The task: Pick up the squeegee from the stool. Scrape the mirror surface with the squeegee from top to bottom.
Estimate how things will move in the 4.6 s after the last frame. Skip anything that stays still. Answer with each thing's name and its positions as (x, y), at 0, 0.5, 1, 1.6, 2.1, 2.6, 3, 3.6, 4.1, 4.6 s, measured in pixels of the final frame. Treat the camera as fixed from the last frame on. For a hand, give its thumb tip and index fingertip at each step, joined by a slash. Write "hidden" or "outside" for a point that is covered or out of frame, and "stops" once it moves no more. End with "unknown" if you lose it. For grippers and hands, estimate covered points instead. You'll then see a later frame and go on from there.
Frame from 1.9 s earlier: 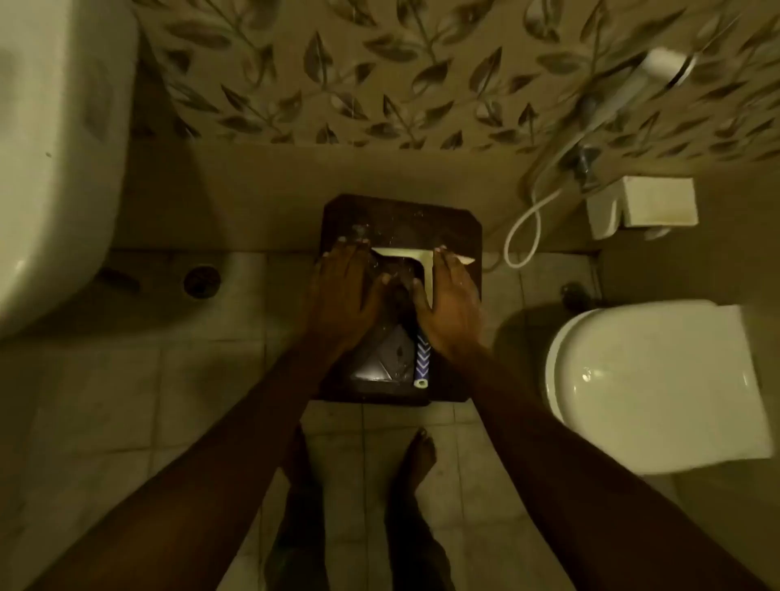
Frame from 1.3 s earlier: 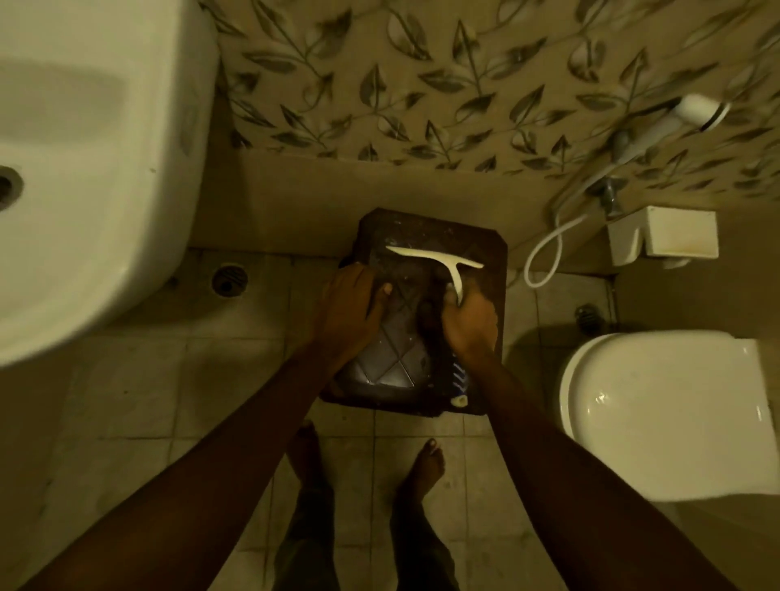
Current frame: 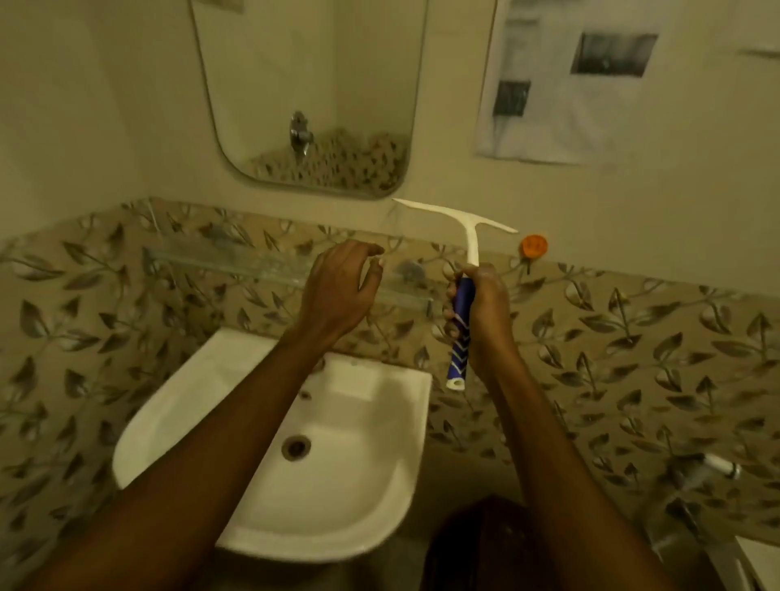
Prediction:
white squeegee with blue handle: (472, 261) (409, 43) outside outside outside outside (400, 74) (410, 160) (425, 190) (446, 201)
left hand: (378, 261)/(379, 254) (325, 76)/(329, 67) outside outside outside outside (313, 9)/outside (325, 97)/(325, 82) (330, 138)/(330, 124) (306, 134)/(305, 116)
right hand: (469, 269)/(456, 279) (413, 60)/(398, 88) outside outside outside/(409, 26) outside (396, 94)/(390, 129) (412, 179)/(410, 208) (426, 210)/(433, 234) (447, 224)/(459, 240)

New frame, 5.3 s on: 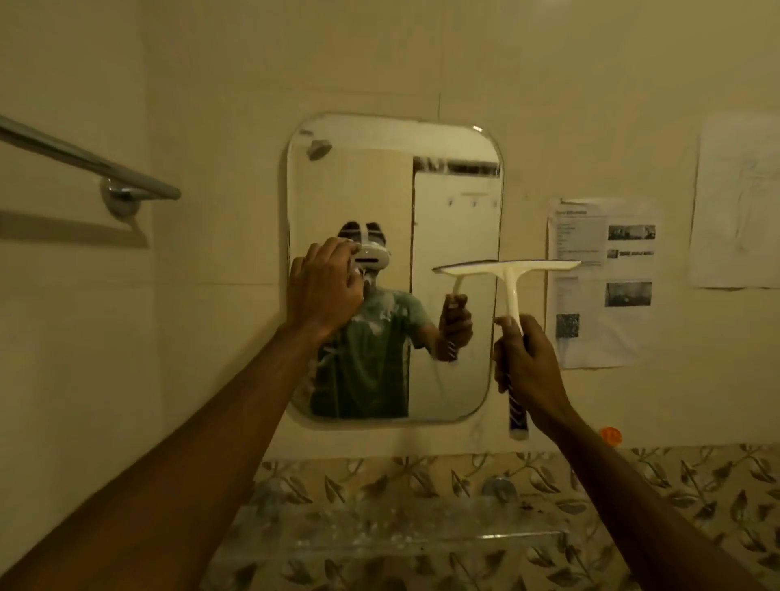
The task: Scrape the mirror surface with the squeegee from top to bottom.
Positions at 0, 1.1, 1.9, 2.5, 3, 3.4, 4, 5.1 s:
white squeegee with blue handle: (513, 310) (460, 177) (460, 359) (473, 405) (490, 429) (505, 445) (422, 337) (407, 157)
left hand: (355, 268)/(354, 245) (355, 227)/(347, 202) (367, 304)/(364, 285) (383, 350)/(378, 329) (390, 390)/(384, 369) (382, 392)/(377, 371) (302, 304)/(295, 281) (296, 198)/(287, 186)
right hand: (505, 323)/(494, 328) (464, 170)/(453, 209) (458, 368)/(443, 396) (472, 416)/(472, 449) (491, 439)/(498, 464) (515, 459)/(522, 470) (422, 347)/(414, 352) (405, 153)/(398, 178)

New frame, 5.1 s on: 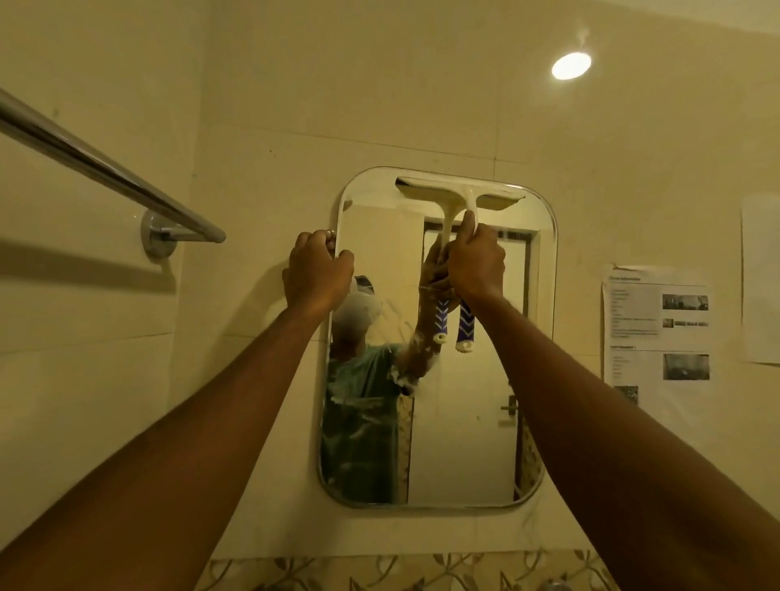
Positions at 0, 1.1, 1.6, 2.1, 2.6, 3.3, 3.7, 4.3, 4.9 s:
white squeegee with blue handle: (470, 217) (471, 430) (487, 491) (509, 536) (491, 507) (441, 241) (423, 212) (396, 333) (406, 381)
left hand: (346, 251)/(335, 238) (333, 339)/(325, 330) (334, 385)/(323, 384) (332, 397)/(321, 395) (328, 366)/(322, 367) (305, 242)/(321, 257) (285, 234)/(302, 242) (290, 264)/(303, 266) (332, 298)/(327, 290)
right hand: (471, 213)/(456, 237) (469, 445)/(457, 441) (487, 509)/(486, 512) (512, 557)/(525, 557) (500, 526)/(499, 505) (433, 237)/(424, 247) (417, 203)/(408, 218) (386, 337)/(380, 346) (398, 384)/(384, 391)

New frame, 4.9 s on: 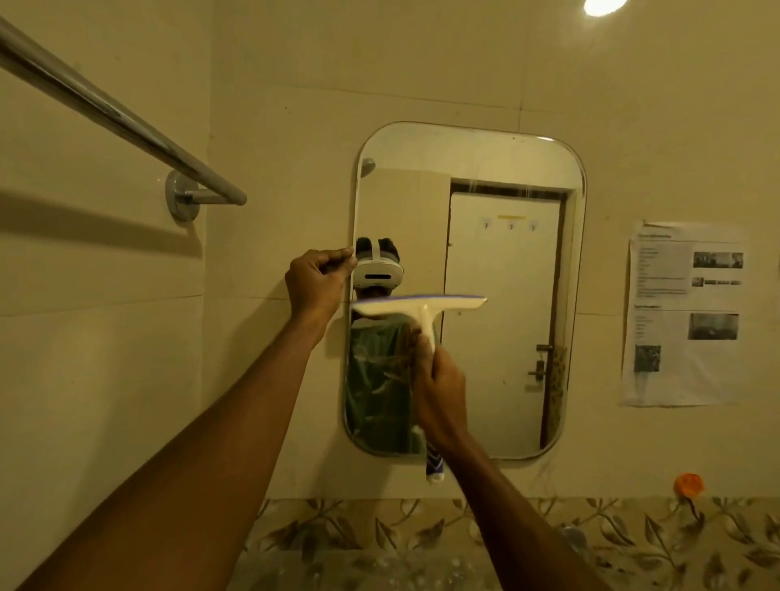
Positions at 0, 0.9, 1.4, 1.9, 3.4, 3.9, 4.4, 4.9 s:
white squeegee with blue handle: (428, 338) (439, 346) (422, 334) (421, 406) (394, 387) (421, 431) (395, 441) (428, 449)
left hand: (354, 258)/(348, 250) (351, 257)/(346, 247) (351, 259)/(345, 248) (352, 264)/(347, 253) (352, 264)/(348, 253) (351, 289)/(345, 279) (347, 316)/(342, 304) (349, 315)/(342, 304)
right hand: (421, 340)/(406, 347) (437, 353)/(419, 363) (420, 341)/(407, 350) (419, 416)/(405, 424) (393, 394)/(400, 413) (419, 438)/(426, 454) (394, 443)/(414, 457) (429, 453)/(443, 470)

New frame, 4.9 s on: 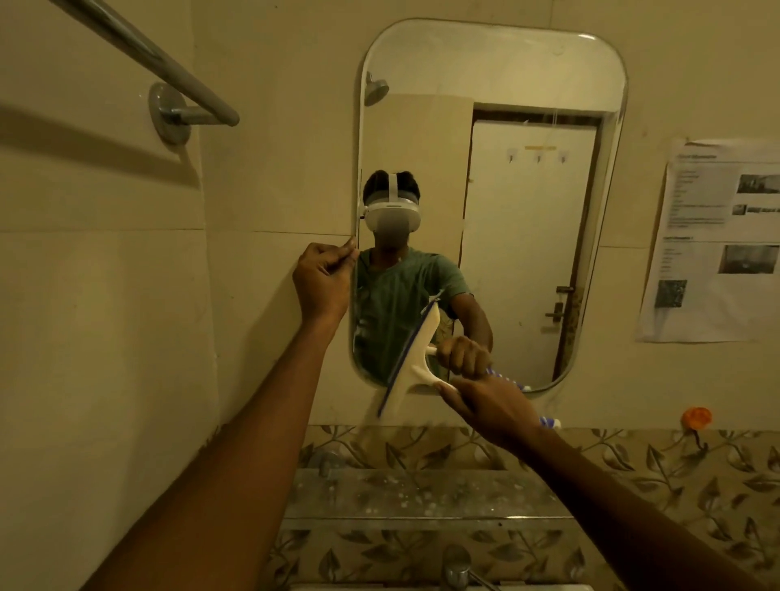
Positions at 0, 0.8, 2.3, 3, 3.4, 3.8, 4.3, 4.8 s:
white squeegee with blue handle: (436, 383) (461, 379) (506, 415) (617, 436) (565, 441) (447, 408) (389, 373) (434, 377)
left hand: (355, 250)/(348, 239) (353, 251)/(345, 240) (374, 335)/(364, 336) (464, 373)/(450, 371) (428, 358)/(414, 354) (359, 336)/(348, 331) (337, 335)/(330, 326) (356, 330)/(345, 323)
right hand: (437, 386)/(450, 402) (461, 380)/(457, 415) (505, 417)/(539, 435) (626, 439)/(634, 457) (571, 440)/(585, 456) (449, 406)/(477, 414) (385, 371)/(414, 374) (434, 374)/(459, 378)

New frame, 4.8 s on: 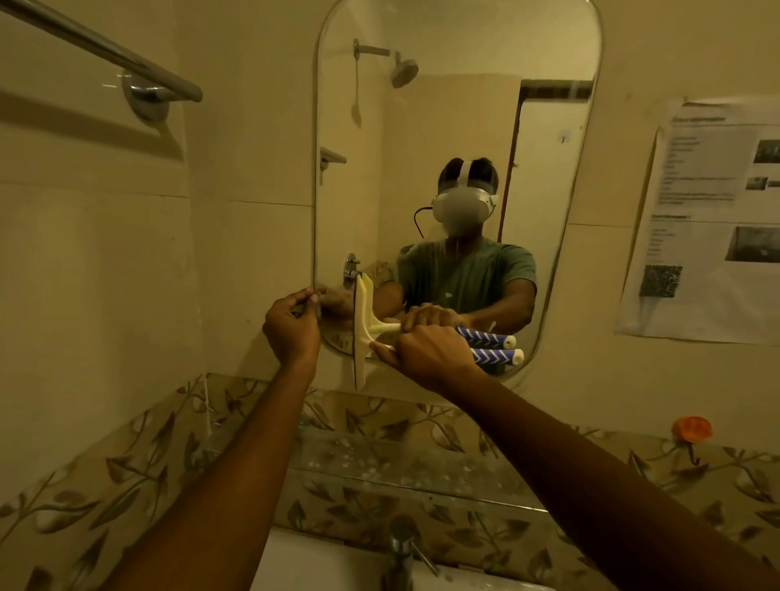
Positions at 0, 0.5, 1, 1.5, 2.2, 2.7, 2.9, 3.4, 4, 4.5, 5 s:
white squeegee with blue handle: (380, 347) (431, 359) (482, 367) (557, 394) (401, 337) (353, 303) (355, 303) (441, 315) (391, 320) (487, 325) (562, 355)
left hand: (314, 297)/(307, 290) (337, 304)/(332, 301) (383, 313)/(376, 310) (406, 319)/(397, 315) (320, 276)/(314, 268) (305, 272)/(307, 261) (308, 270)/(308, 261) (323, 265)/(314, 263) (318, 263)/(315, 264) (334, 270)/(322, 271) (337, 272)/(322, 273)
right hand: (376, 344)/(411, 353) (426, 358)/(459, 374) (481, 370)/(506, 373) (551, 392)/(589, 423) (396, 332)/(435, 353) (342, 300)/(384, 309) (345, 299)/(385, 309) (437, 314)/(465, 308) (383, 314)/(424, 329) (485, 325)/(504, 305) (559, 351)/(591, 386)

